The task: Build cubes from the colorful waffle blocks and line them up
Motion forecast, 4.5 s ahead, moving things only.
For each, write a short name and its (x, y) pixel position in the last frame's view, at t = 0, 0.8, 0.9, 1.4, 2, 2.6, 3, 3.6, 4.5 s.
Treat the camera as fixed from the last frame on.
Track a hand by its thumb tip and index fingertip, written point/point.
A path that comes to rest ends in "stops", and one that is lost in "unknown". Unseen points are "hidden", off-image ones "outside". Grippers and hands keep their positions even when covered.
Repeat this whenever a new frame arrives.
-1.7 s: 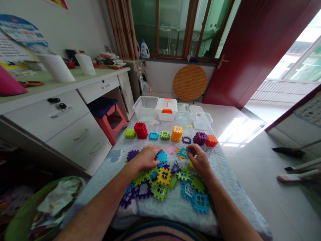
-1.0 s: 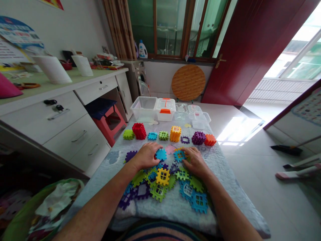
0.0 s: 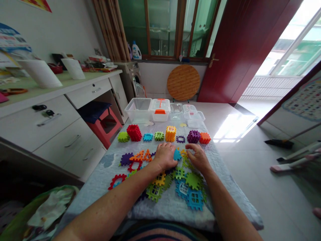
solid blue waffle tile: (176, 155) (170, 149) (157, 139) (150, 134) hidden hidden hidden (148, 136) (148, 136)
left hand: (176, 161)/(174, 152) (170, 154)/(169, 144) (157, 145)/(158, 136) (147, 139)/(150, 133) (146, 142)/(149, 137) (146, 142)/(149, 139) (148, 141)/(154, 135) (124, 159)/(126, 153) (123, 167)/(129, 153)

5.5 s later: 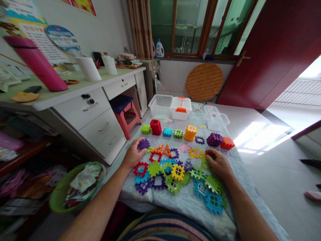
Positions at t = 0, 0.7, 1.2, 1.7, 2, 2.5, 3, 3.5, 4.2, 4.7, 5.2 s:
solid purple waffle tile: (143, 145) (141, 144) (169, 146) (184, 151) (184, 150) (194, 147) (200, 137) stops
left hand: (145, 148)/(145, 139) (143, 146)/(142, 139) (172, 148)/(175, 142) (172, 143)/(177, 140) (157, 144)/(158, 141) (154, 144)/(155, 141) (154, 144)/(155, 142) (154, 144)/(155, 142) (153, 143)/(154, 142) (155, 152)/(156, 144) (160, 194)/(163, 165)
right hand: (206, 156)/(205, 153) (207, 156)/(204, 153) (208, 156)/(204, 154) (204, 155)/(201, 152) (189, 155)/(185, 149) (200, 152)/(194, 143) (207, 139)/(200, 134) (202, 142)/(198, 132) (203, 141)/(199, 126) (202, 174)/(199, 158) (191, 184)/(187, 165)

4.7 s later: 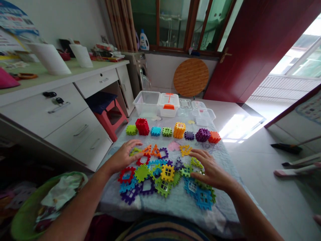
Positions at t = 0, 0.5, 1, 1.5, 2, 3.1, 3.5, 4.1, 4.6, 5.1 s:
green lattice waffle tile: (203, 179) (203, 179) (203, 179) (203, 179) (203, 179) (203, 179) (206, 170) (210, 164) stops
green window waffle tile: (164, 187) (164, 187) (163, 180) (163, 168) hidden (155, 165) stops
yellow window waffle tile: (168, 173) (168, 173) (169, 167) (175, 159) stops
left hand: (142, 155)/(143, 146) (149, 200)/(151, 168) (156, 186)/(159, 164) (158, 174)/(164, 166) (150, 164)/(153, 160) (156, 168)/(157, 156) (157, 168)/(158, 157) (157, 168)/(158, 158) stops
right hand: (192, 172)/(189, 156) (181, 184)/(176, 164) (177, 182)/(173, 165) (181, 167)/(176, 166) (197, 160)/(193, 159) (213, 161)/(211, 158) (205, 167)/(204, 162) (207, 167)/(210, 158) (206, 166)/(207, 157) (207, 166)/(208, 154)

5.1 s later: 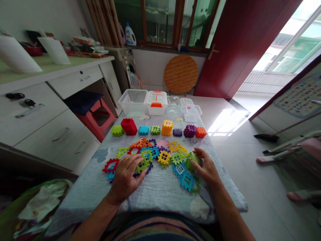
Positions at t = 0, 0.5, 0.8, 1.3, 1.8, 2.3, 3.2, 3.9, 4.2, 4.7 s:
green lattice waffle tile: (194, 159) (192, 155) (188, 156) (188, 155) (161, 153) (161, 155) (163, 155) hidden hidden hidden
green window waffle tile: (142, 164) (142, 165) (142, 164) (142, 161) (141, 158) (160, 155) (161, 155) (155, 126) stops
left hand: (144, 168)/(144, 160) (144, 168)/(144, 160) (144, 168)/(144, 159) (145, 168)/(141, 154) (143, 163)/(140, 149) (161, 161)/(165, 147) (161, 162)/(169, 146) (154, 131)/(158, 118) (155, 131)/(159, 119) (155, 133)/(161, 120)
right hand: (192, 161)/(194, 149) (191, 158)/(195, 148) (191, 158)/(190, 149) (189, 160)/(189, 151) (162, 159)/(159, 147) (194, 144)/(194, 139) (194, 146)/(192, 144) (192, 142)/(191, 141) stops

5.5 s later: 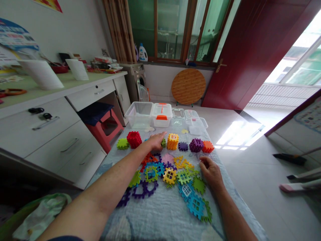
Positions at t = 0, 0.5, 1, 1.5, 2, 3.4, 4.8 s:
left hand: (160, 149)/(166, 132) (141, 157)/(140, 147) (124, 166)/(126, 164) (126, 165)/(128, 165) (127, 163)/(128, 164) (133, 155)/(133, 155) (126, 153)/(127, 152)
right hand: (201, 163)/(199, 160) (201, 163)/(199, 160) (201, 163)/(200, 159) (201, 163)/(200, 159) (201, 162)/(200, 159) (201, 159)/(200, 157) (196, 156)/(195, 154)

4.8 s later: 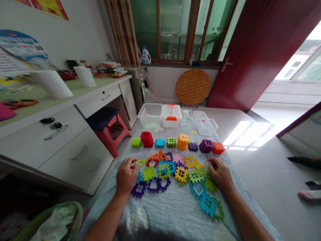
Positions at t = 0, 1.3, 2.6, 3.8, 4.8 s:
solid green waffle tile: (149, 173) (149, 173) (155, 165) (161, 159) (159, 157)
left hand: (137, 162)/(138, 161) (144, 162)/(144, 161) (153, 171)/(160, 157) (158, 161)/(161, 154) (159, 161)/(159, 151)
right hand: (210, 165)/(208, 162) (211, 165)/(208, 162) (202, 159)/(200, 157) stops

